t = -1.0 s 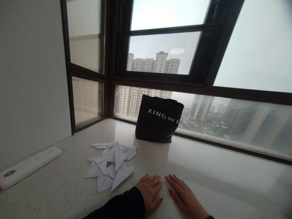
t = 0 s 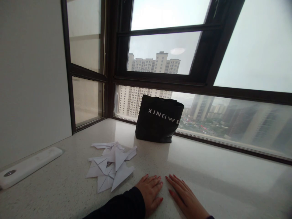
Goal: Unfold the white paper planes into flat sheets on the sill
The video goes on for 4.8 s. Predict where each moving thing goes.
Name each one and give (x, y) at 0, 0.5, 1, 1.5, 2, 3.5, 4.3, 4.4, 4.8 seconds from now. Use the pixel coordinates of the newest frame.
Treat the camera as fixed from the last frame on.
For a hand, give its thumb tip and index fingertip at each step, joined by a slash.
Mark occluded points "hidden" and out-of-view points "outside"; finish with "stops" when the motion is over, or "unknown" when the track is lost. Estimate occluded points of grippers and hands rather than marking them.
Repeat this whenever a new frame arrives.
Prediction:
white triangular paper plane: (120, 158) (120, 158) (120, 158) (128, 167) (136, 176) (162, 195) (168, 189) (173, 180) (176, 178)
broad white paper plane: (122, 176) (122, 176) (122, 176) (122, 176) (130, 194) (147, 215) stops
long narrow white paper plane: (104, 145) (104, 145) (104, 145) (104, 145) (104, 145) (105, 145) (136, 158) stops
flat creased white paper plane: (103, 178) (103, 178) (103, 178) (103, 178) (110, 168) (111, 176) stops
slim pointed white paper plane: (100, 163) (100, 163) (100, 163) (100, 163) (100, 163) (100, 163) (152, 184) (152, 186) (154, 186)
small folded white paper plane: (110, 155) (110, 155) (110, 155) (126, 157) (142, 160) (143, 162) (155, 166) stops
left hand: (163, 201)/(164, 186) (163, 200)/(164, 186) (162, 200)/(164, 186) (129, 151)/(129, 144) (140, 170)/(140, 155) (118, 150)/(115, 146) (153, 181)/(152, 168) (154, 178)/(152, 166) (146, 186)/(154, 171)
right hand: (170, 193)/(166, 179) (169, 192)/(166, 178) (169, 192)/(165, 178) (169, 191)/(165, 178) (170, 192)/(166, 178) (167, 191)/(164, 177) (173, 186)/(171, 171) (181, 180)/(180, 166) (185, 178)/(188, 166)

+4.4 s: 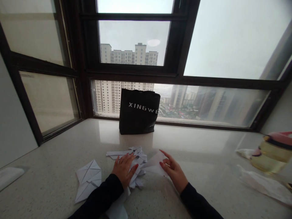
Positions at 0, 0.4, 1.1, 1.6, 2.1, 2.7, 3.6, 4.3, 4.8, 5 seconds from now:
white triangular paper plane: (154, 165) (157, 163) (147, 179) (157, 199) (168, 158) (154, 169) (153, 173) stops
slim pointed white paper plane: (136, 176) (138, 176) (130, 172) (125, 169) stops
left hand: (138, 169)/(137, 157) (132, 177)/(139, 161) (135, 156)/(150, 165) (152, 199)/(150, 167) (140, 164)/(140, 165) (147, 185)/(153, 178) (150, 186)/(153, 190) (146, 181)/(146, 186) stops
right hand: (161, 163)/(161, 151) (164, 160)/(167, 150) (154, 176)/(151, 167) (156, 193)/(153, 184) (170, 158)/(171, 155) (156, 169)/(160, 165) (156, 172)/(155, 176) stops

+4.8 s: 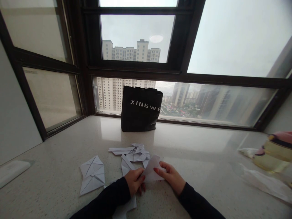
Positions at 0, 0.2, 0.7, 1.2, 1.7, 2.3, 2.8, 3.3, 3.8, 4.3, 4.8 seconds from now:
white triangular paper plane: (153, 170) (153, 170) (153, 170) (153, 169) (153, 169) (153, 169) (157, 162) stops
small folded white paper plane: (138, 154) (138, 154) (138, 154) (138, 154) (138, 154) (138, 154) (138, 154) (138, 155) (131, 145) (132, 149) (131, 151)
left hand: (146, 177)/(146, 182) (146, 176)/(146, 181) (146, 176)/(146, 182) (146, 176)/(146, 182) (146, 176)/(147, 181) (148, 175)/(148, 181) (130, 164)/(134, 160) (128, 171)/(137, 164) (127, 151)/(128, 144) (121, 151)/(125, 146) (120, 209)/(122, 192)
right hand: (156, 170)/(157, 171) (156, 169)/(156, 171) (156, 170)/(157, 171) (156, 170)/(157, 171) (157, 170)/(156, 171) (156, 169)/(156, 171) (161, 161)/(159, 161) stops

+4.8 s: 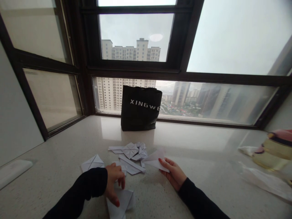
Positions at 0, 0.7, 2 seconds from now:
white triangular paper plane: (156, 160) (152, 167) (151, 175)
broad white paper plane: (120, 202) (141, 169) (149, 177)
left hand: (120, 206)/(122, 190) (142, 165)/(142, 161) (147, 183)/(153, 174)
right hand: (160, 160)/(159, 161) (154, 167)/(155, 171) (153, 176)/(154, 175)

